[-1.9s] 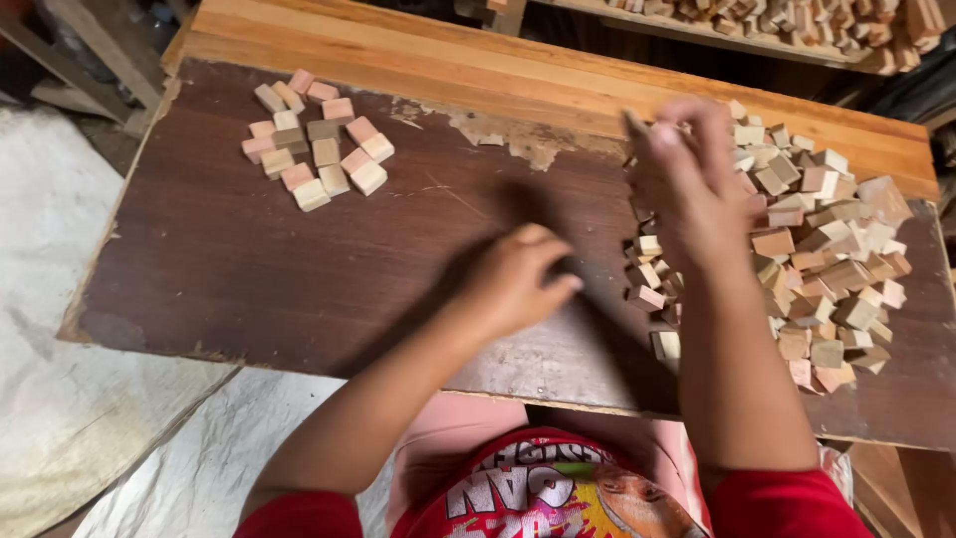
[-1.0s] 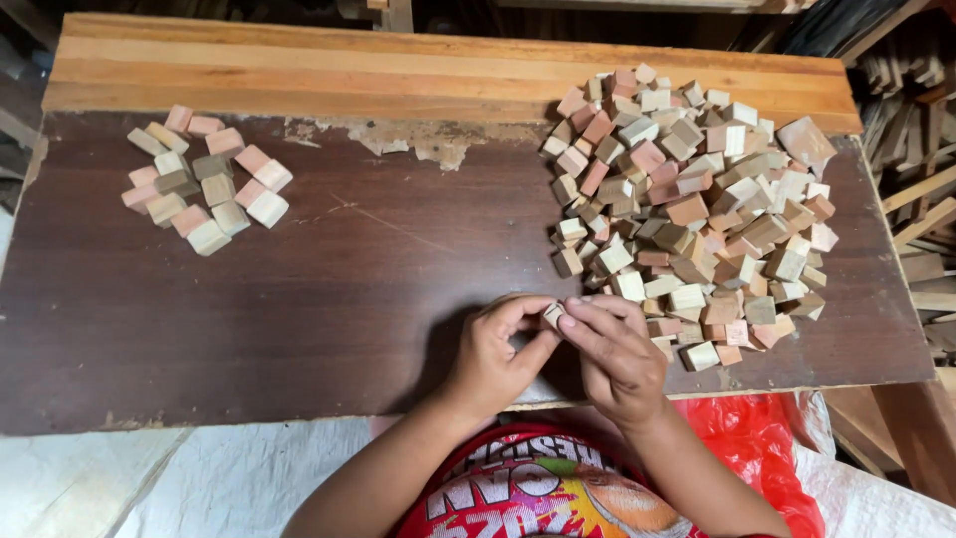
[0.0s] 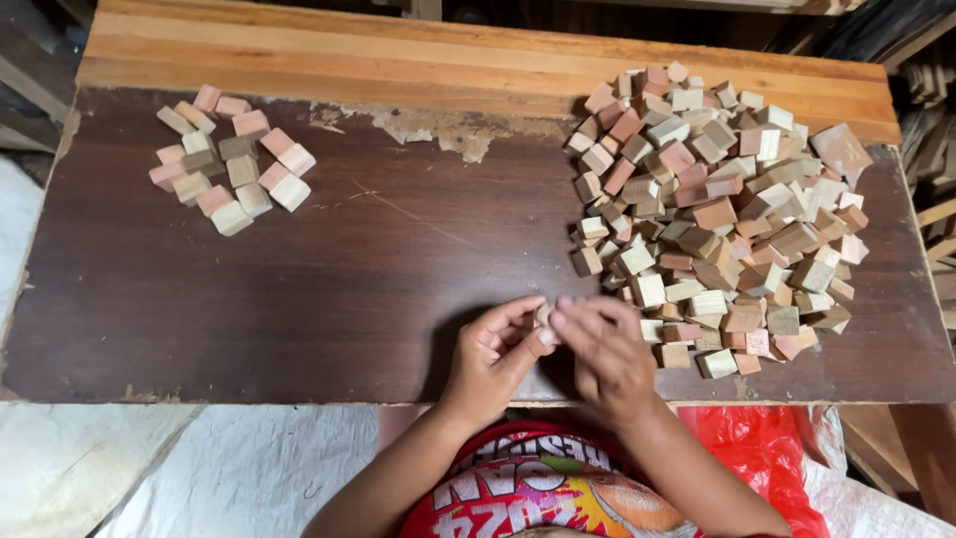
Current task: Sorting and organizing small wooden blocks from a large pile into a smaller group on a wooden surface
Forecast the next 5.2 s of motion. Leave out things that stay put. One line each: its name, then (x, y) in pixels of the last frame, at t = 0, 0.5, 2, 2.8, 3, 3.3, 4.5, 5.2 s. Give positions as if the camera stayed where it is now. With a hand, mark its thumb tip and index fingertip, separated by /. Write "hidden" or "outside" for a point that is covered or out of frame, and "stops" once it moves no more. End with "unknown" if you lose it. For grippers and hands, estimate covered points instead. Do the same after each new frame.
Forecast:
small folded piece of sandpaper: (544, 314) (566, 301) (556, 292) (527, 342) (555, 314) (561, 305) (549, 285) (549, 332)
pink wooden block: (545, 333) (548, 338) (541, 341) (535, 330) (543, 337) (542, 340) (536, 335) (520, 322)
left hand: (551, 334)/(544, 303) (563, 368)/(550, 314) (555, 371)/(539, 321) (549, 359)/(534, 315) (556, 365)/(540, 317) (556, 371)/(541, 316) (530, 353)/(528, 310) (522, 334)/(505, 307)
right hand: (579, 331)/(553, 321) (590, 312)/(569, 303) (591, 303)/(565, 294) (559, 354)/(532, 346) (590, 334)/(562, 320) (584, 318)/(565, 302) (583, 299)/(557, 287) (574, 339)/(557, 329)

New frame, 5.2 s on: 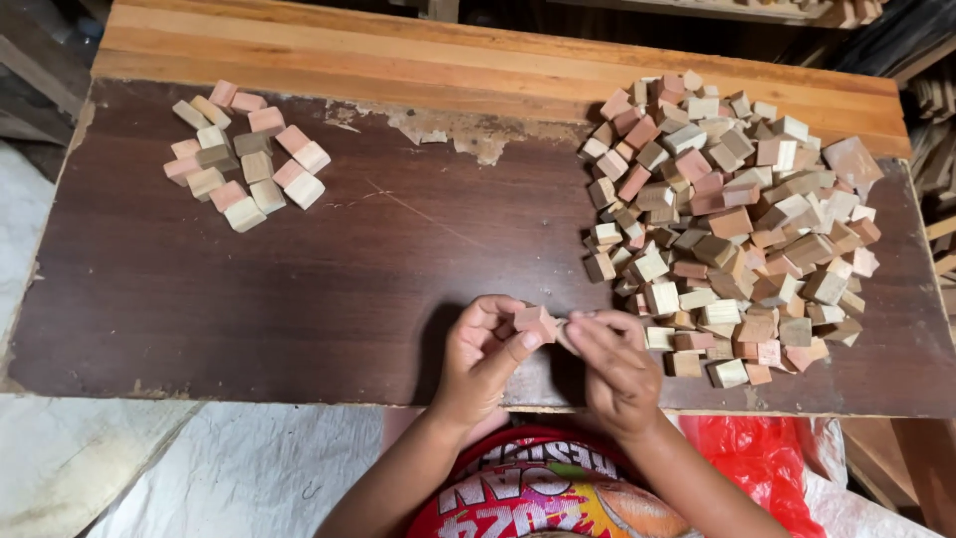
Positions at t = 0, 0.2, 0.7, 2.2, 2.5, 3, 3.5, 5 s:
small folded piece of sandpaper: (565, 335) (579, 316) (567, 296) (556, 317) (557, 321) (585, 289) (546, 332) (573, 301)
left hand: (537, 337)/(520, 309) (536, 330)/(513, 305) (548, 341)/(531, 323) (552, 343)/(535, 313) (551, 341)/(532, 308) (537, 334)/(525, 300) (542, 335)/(544, 298) (518, 337)/(527, 321)
right hand: (590, 343)/(572, 333) (605, 329)/(587, 315) (602, 317)/(573, 300) (581, 340)/(561, 328) (583, 344)/(564, 330) (610, 304)/(590, 286) (575, 340)/(552, 331) (600, 319)/(580, 301)

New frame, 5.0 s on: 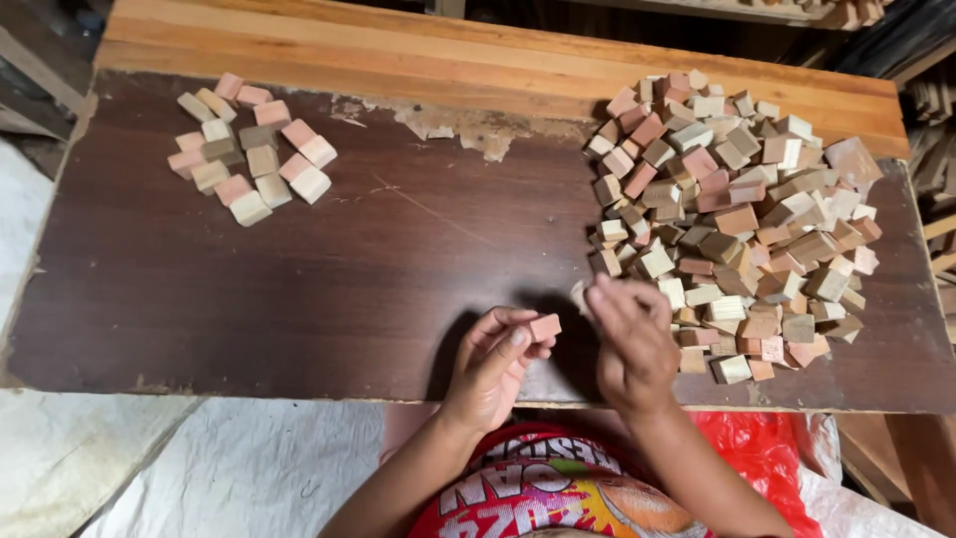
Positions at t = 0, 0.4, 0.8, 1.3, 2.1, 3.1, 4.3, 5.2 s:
small folded piece of sandpaper: (580, 296) (537, 325) (555, 293) (468, 221) (319, 154) (672, 284) (571, 290) (587, 278)
pink wooden block: (544, 327) (534, 337) (537, 332) (442, 247) (286, 207) (293, 211) stops
cream wooden block: (612, 230) (612, 230) (612, 230) (612, 230) (612, 230) (611, 274) (563, 317) (564, 321)
left hand: (524, 332)/(532, 316) (519, 321)/(527, 325) (519, 319)/(532, 307) (419, 260)/(408, 241) (277, 232)/(234, 203) (618, 298)/(620, 260) (563, 328)/(564, 294) (559, 337)/(558, 297)
right hand: (606, 314)/(586, 295) (571, 341)/(544, 329) (594, 303)/(558, 289) (442, 250)/(450, 201) (295, 172)/(311, 130) (682, 312)/(687, 295) (580, 312)/(576, 310) (600, 300)/(593, 290)

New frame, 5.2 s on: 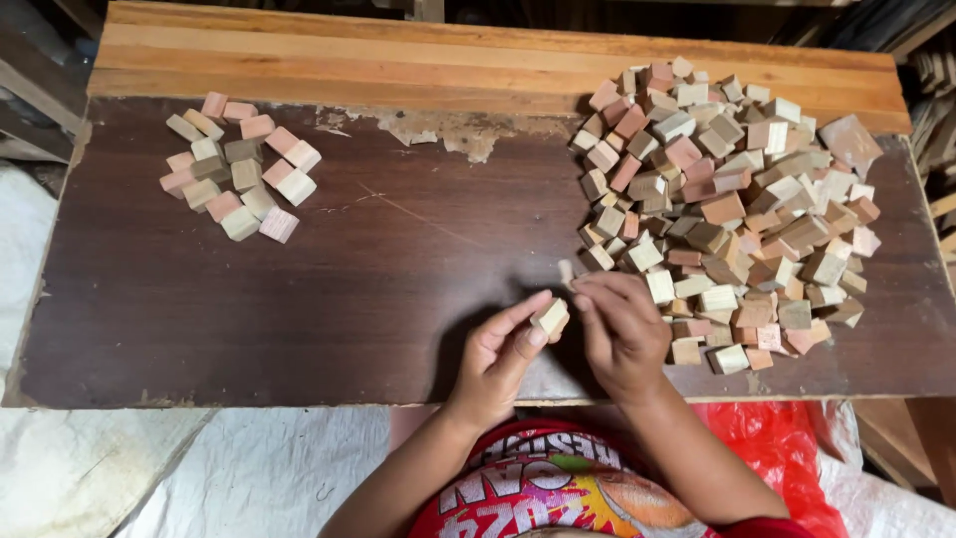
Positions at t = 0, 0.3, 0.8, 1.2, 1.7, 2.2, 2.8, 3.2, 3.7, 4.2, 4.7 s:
small folded piece of sandpaper: (568, 273) (562, 258) (545, 267) (561, 266) (531, 281) (554, 283) (546, 265) (525, 278) (546, 271) (562, 284) (567, 259)
cream wooden block: (550, 317) (546, 294) (539, 293) (544, 291) (526, 287) (537, 288) (535, 284) (523, 287) (528, 280) (538, 296) (539, 298)
left hand: (545, 333)/(544, 294) (536, 309)/(538, 275) (534, 304)/(536, 268) (536, 303)/(543, 271) (547, 294)/(539, 262) (550, 296)/(546, 269) (550, 296)/(535, 275) (544, 301)/(528, 288) (543, 295)/(529, 267) (553, 316)/(535, 286) (555, 318)/(541, 286)
right hand: (582, 294)/(574, 285) (579, 283)/(566, 270) (571, 295)/(547, 279) (589, 298)/(564, 278) (566, 304)/(534, 294) (588, 313)/(559, 298) (580, 288)/(551, 271) (565, 296)/(532, 284) (569, 301)/(552, 276) (582, 302)/(566, 284) (597, 280)/(576, 261)

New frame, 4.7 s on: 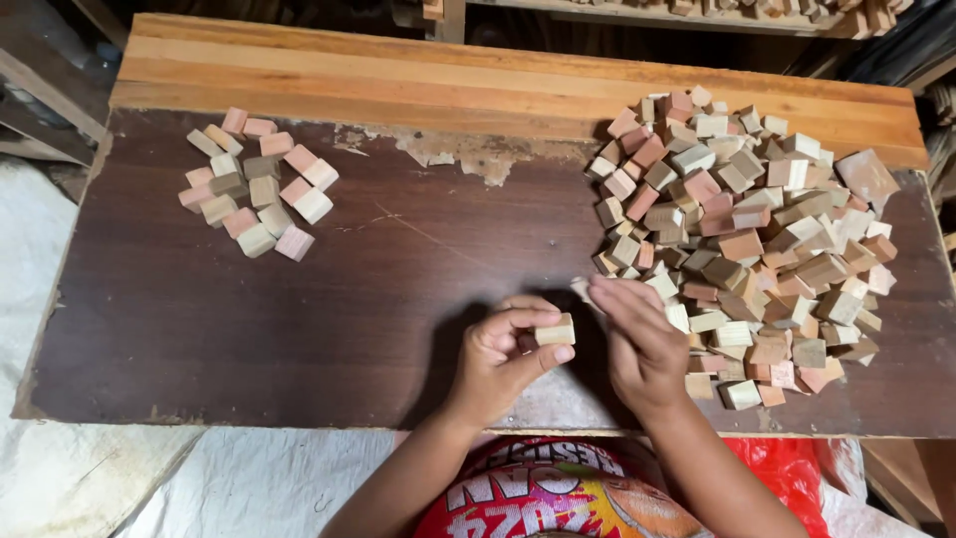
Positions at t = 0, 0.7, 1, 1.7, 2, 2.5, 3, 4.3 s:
small folded piece of sandpaper: (583, 290) (549, 307) (546, 304) (537, 321) (558, 299) (557, 309) (567, 313) (574, 323)
cream wooden block: (554, 330) (543, 310) (540, 306) (542, 325) (554, 324) (552, 330) (549, 324) (555, 317)
left hand: (569, 350)/(556, 316) (546, 330)/(542, 294) (544, 319)/(537, 288) (542, 319)/(555, 297) (538, 321)/(551, 307) (541, 318)/(551, 303) (538, 317)/(550, 299) (541, 309)/(550, 292)
right hand: (612, 312)/(592, 294) (578, 343)/(559, 323) (578, 339)/(552, 323) (574, 333)/(545, 325) (583, 309)/(563, 296) (563, 325)/(568, 313) (573, 314)/(576, 315) (561, 312)/(569, 318)

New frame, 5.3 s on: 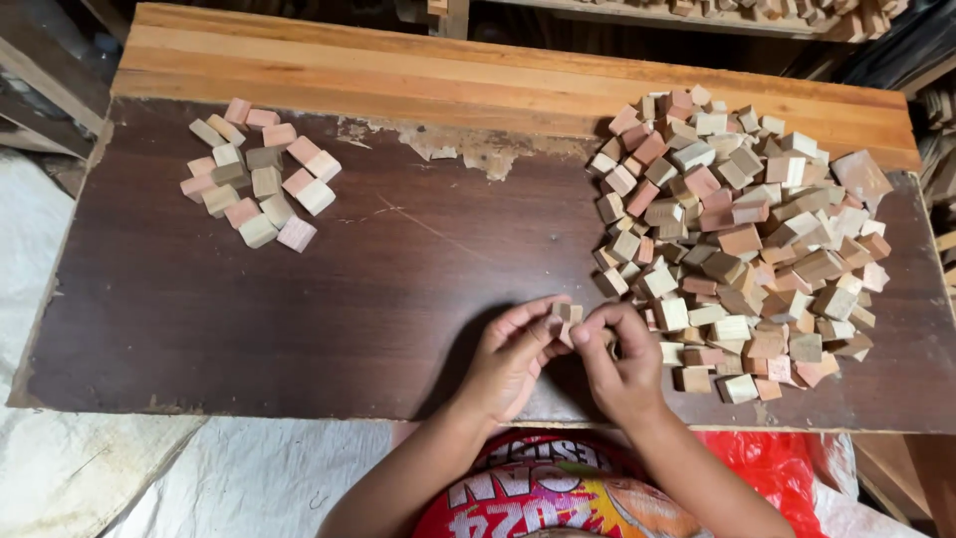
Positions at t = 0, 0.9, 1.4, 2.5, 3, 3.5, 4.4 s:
small folded piece of sandpaper: (569, 332) (570, 320) (574, 328) (332, 210) (295, 157) (759, 219) (581, 325)
cream wooden block: (566, 317) (558, 327) (560, 331) (254, 231) (236, 223) (251, 229) (251, 229)
pale greenish wooden block: (257, 230) (257, 230) (257, 230) (272, 212) (267, 195) stops
left hand: (558, 317)/(564, 298) (562, 340)/(550, 318) (564, 346)/(551, 327) (316, 255)/(242, 225) (287, 245)/(246, 227) (616, 244)/(617, 214) (573, 349)/(558, 298)
right hand: (578, 325)/(583, 330) (578, 310)/(588, 316) (581, 320)/(590, 331) (321, 201)/(330, 203) (291, 161)/(311, 162) (762, 246)/(782, 230) (587, 332)/(592, 315)

